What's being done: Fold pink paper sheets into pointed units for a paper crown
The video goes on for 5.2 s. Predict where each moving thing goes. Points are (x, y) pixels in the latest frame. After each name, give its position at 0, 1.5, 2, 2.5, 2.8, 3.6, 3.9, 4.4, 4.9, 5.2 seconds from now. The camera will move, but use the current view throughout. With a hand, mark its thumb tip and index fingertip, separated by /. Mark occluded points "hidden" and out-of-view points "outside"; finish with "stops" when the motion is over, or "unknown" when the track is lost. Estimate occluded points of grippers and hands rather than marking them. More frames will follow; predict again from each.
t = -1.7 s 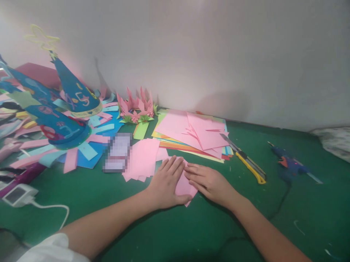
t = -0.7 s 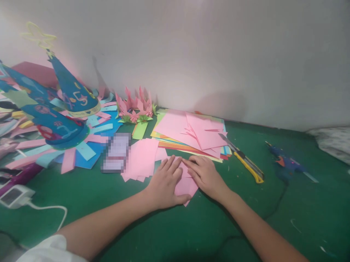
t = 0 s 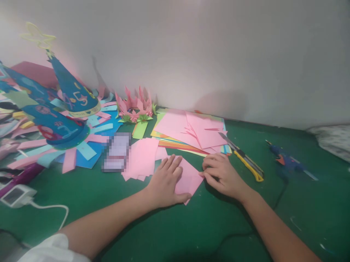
folded pink paper sheet: (185, 180) (184, 182) (184, 182) (180, 176) (178, 176) (181, 179) stops
left hand: (190, 198)/(183, 173) (190, 197)/(189, 169) (191, 198)/(189, 170) (172, 164)/(168, 150) (169, 162)/(166, 148) (178, 172)/(182, 172) (179, 176)/(183, 174) (180, 179)/(185, 174) (181, 179)/(184, 175) (179, 174)/(183, 173)
right hand: (203, 172)/(205, 180) (191, 176)/(181, 163) (185, 175)/(180, 159) (185, 177)/(182, 158) (184, 179)/(182, 169) (185, 181)/(181, 170) (186, 181)/(181, 170) (187, 182)/(182, 171) (187, 182)/(182, 172) (186, 183)/(181, 174)

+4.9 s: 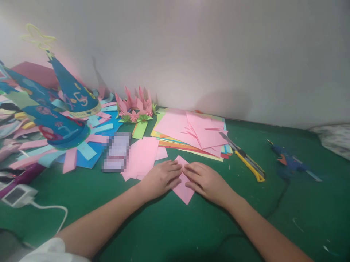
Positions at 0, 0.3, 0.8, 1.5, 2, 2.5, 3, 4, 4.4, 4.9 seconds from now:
left hand: (181, 179)/(184, 175) (179, 174)/(183, 173) (173, 170)/(181, 174) (171, 167)/(178, 166) (174, 167)/(175, 168) (168, 169)/(169, 171) (169, 173)/(168, 172) (157, 177)/(167, 173) (162, 173)/(167, 173) (169, 169)/(171, 173)

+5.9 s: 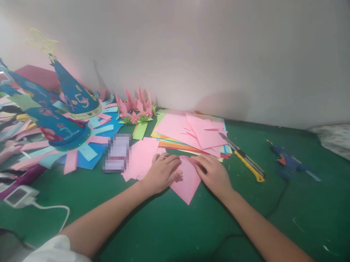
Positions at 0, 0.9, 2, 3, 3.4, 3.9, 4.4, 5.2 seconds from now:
right hand: (196, 163)/(190, 159) (197, 161)/(193, 160) (195, 167)/(188, 164) (195, 167)/(189, 166) (194, 167)/(189, 166) (195, 168)/(187, 166) (194, 166)/(187, 164) (204, 162)/(196, 167)

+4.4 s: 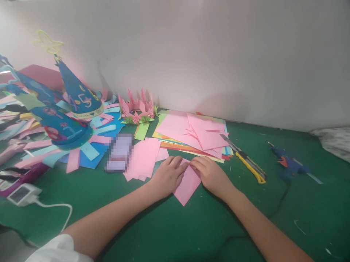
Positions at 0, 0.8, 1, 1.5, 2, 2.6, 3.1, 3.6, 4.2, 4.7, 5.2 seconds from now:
left hand: (183, 173)/(188, 164) (183, 173)/(188, 166) (183, 173)/(189, 166) (183, 173)/(183, 163) (183, 173)/(185, 165) (185, 177)/(186, 167) (169, 161)/(171, 153) (172, 162)/(173, 162) (176, 167)/(176, 172) (175, 168)/(175, 174) (175, 168)/(180, 171)
right hand: (195, 167)/(188, 165) (205, 163)/(197, 168) (199, 164)/(195, 164) (193, 166)/(190, 160) (189, 171)/(185, 168) (190, 170)/(186, 168) (190, 173)/(184, 174) (194, 174)/(187, 179) (192, 174)/(185, 174) stops

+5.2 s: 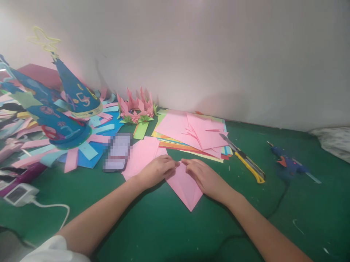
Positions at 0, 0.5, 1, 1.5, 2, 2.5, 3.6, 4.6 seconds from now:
left hand: (174, 168)/(179, 170) (174, 169)/(174, 175) (174, 169)/(174, 175) (174, 170)/(174, 176) (169, 170)/(175, 174) (174, 168)/(182, 164) (165, 166)/(166, 175) (180, 175)/(180, 177)
right hand: (191, 173)/(186, 174) (191, 173)/(186, 174) (191, 173)/(186, 174) (191, 173)/(186, 174) (191, 173)/(186, 173) (193, 171)/(187, 170) (192, 171)/(184, 171) (193, 171)/(183, 163)

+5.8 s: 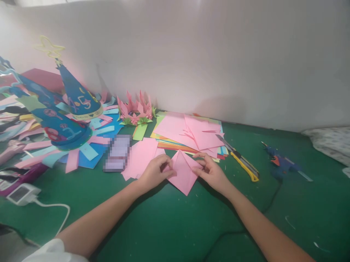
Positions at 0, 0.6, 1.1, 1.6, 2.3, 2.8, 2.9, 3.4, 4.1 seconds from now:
left hand: (175, 172)/(171, 170) (169, 168)/(174, 175) (166, 179)/(174, 180) (178, 176)/(175, 174) (180, 193)/(174, 177) (166, 173)/(175, 176) (162, 173)/(176, 176) (175, 188)/(174, 179) (172, 169)/(170, 173)
right hand: (193, 167)/(194, 159) (202, 171)/(194, 173) (200, 174)/(192, 182) (192, 173)/(185, 173) (185, 186)/(186, 177) (203, 174)/(187, 174) (203, 174)/(187, 174) (194, 185)/(186, 172) (194, 174)/(190, 174)

